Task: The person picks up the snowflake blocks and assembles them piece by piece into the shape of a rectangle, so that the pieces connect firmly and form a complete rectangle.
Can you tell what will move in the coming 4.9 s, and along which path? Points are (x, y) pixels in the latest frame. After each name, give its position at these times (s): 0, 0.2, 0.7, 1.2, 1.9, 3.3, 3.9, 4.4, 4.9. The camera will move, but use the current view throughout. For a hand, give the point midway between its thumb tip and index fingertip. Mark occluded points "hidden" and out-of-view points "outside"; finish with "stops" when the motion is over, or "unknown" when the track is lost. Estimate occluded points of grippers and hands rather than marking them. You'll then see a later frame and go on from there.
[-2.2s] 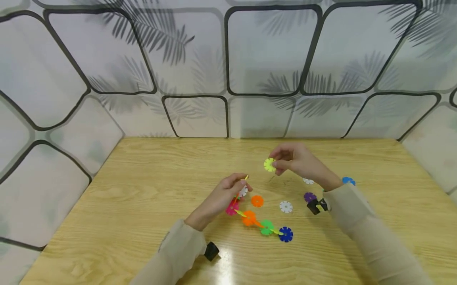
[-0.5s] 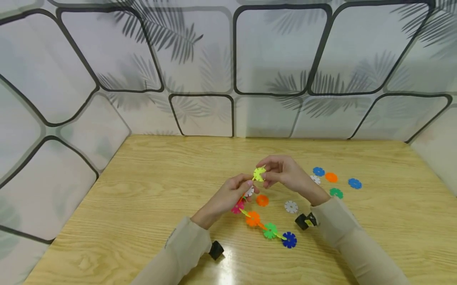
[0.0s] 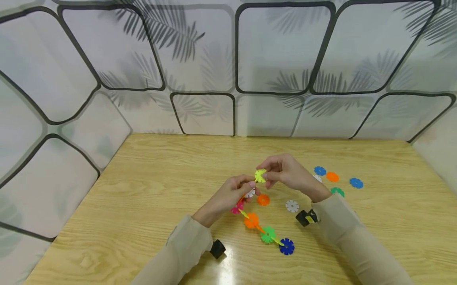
multicolored snowflake block chain: (251, 221) (250, 221) (251, 221) (254, 221) (262, 221) (254, 224) (268, 221) (270, 223) (269, 226)
yellow snowflake block: (260, 176) (259, 176) (256, 175) (253, 174) (249, 176) (248, 181) (248, 181) (251, 183) (250, 184)
blue snowflake block: (320, 170) (320, 170) (320, 170) (320, 170) (319, 169) (289, 169) (274, 175) (267, 180) (261, 183)
left hand: (256, 184) (256, 185) (254, 183) (252, 183) (252, 182) (247, 185) (248, 184) stops
right hand: (260, 173) (258, 173) (279, 161) (315, 167) (321, 170) (292, 169) (275, 175) (270, 181) (264, 185)

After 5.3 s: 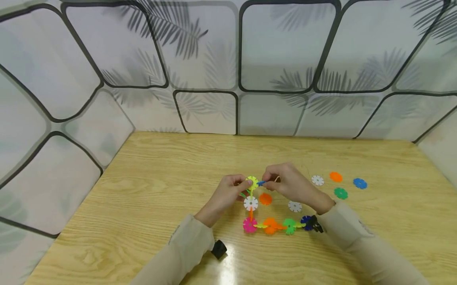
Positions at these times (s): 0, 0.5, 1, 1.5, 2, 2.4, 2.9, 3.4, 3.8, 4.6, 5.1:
orange snowflake block: (336, 177) (336, 177) (336, 177) (336, 177) (336, 177) (336, 177) (336, 177) (336, 177) (336, 177) (333, 174) (303, 167)
right hand: (263, 186) (263, 183) (267, 182) (268, 183) (267, 183) (266, 183) (270, 179) (318, 164) (333, 171) (332, 174) (302, 167)

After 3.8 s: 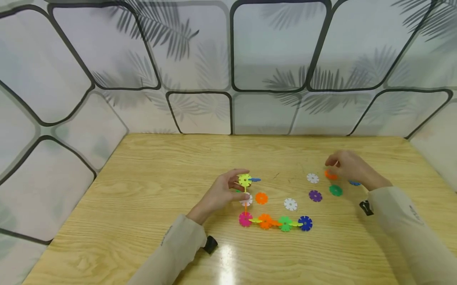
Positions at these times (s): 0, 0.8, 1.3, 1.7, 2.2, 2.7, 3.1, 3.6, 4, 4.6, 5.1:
orange snowflake block: (331, 175) (327, 172) (297, 167) (279, 171) (269, 177) (266, 177) (265, 177) (264, 178) (263, 182) stops
right hand: (327, 168) (326, 171) (297, 165) (280, 168) (269, 175) (266, 175) (266, 175) (265, 176) (301, 159) (348, 172) (352, 175)

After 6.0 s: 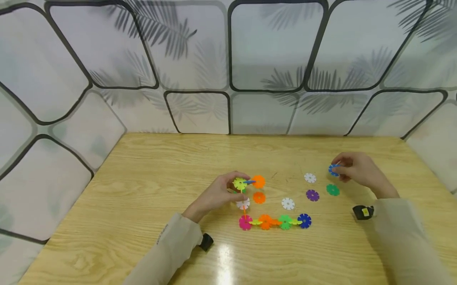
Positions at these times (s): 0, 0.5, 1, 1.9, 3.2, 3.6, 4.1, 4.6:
blue snowflake block: (334, 169) (289, 175) (280, 181) (275, 182) (270, 184) (269, 184) (270, 184) (266, 186)
left hand: (249, 188) (250, 189) (251, 189) (253, 187) (259, 184) (260, 184) (259, 186) (257, 191)
right hand: (330, 168) (290, 171) (281, 180) (277, 183) (272, 187) (271, 187) (274, 181) (310, 171)

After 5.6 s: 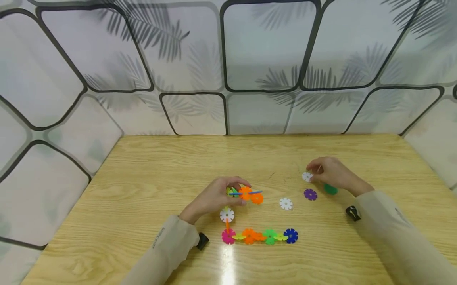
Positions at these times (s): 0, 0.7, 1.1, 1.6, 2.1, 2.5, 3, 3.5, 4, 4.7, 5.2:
multicolored snowflake block chain: (249, 236) (252, 236) (252, 234) (251, 230) (254, 230) (253, 230) (255, 231) (256, 231) (256, 229) stops
orange snowflake block: (245, 193) (247, 192) (247, 188) stops
blue snowflake block: (256, 192) (257, 191) (258, 188) stops
white snowflake block: (307, 177) (309, 175) (296, 174) (283, 177) (275, 183) (272, 186) (271, 186) (271, 184) (270, 182) stops
left hand: (249, 195) (250, 193) (252, 190) (252, 188) (255, 187) stops
right hand: (307, 175) (307, 176) (296, 172) (283, 175) (276, 180) (273, 182) (273, 183) (273, 181) (272, 180) (271, 181) (269, 183)

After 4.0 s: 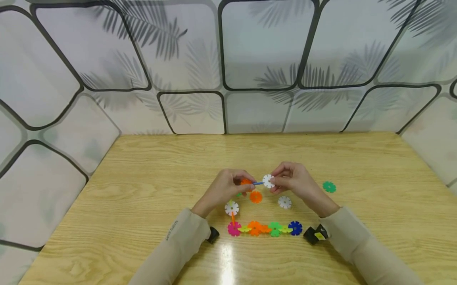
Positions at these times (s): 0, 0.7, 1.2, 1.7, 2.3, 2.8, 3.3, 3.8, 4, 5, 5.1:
orange snowflake block: (246, 184) (246, 183) (245, 184) (243, 185) (244, 186) (245, 186) (243, 186) (240, 184) (237, 184) stops
blue snowflake block: (258, 184) (258, 183) (258, 184) (255, 184) (255, 186) (256, 186) (255, 186) (252, 184) (248, 183) stops
white snowflake block: (268, 181) (268, 182) (266, 183) (263, 183) (264, 185) (265, 185) (262, 185) (260, 183) (257, 182) stops
left hand: (255, 186) (256, 185) (255, 187) (253, 187) (252, 189) (253, 189) (252, 188) (252, 186) (248, 186) stops
right hand: (270, 179) (269, 180) (268, 182) (273, 179) (265, 180) (264, 181) (263, 182) (261, 180) (270, 178) (286, 202) (286, 200)

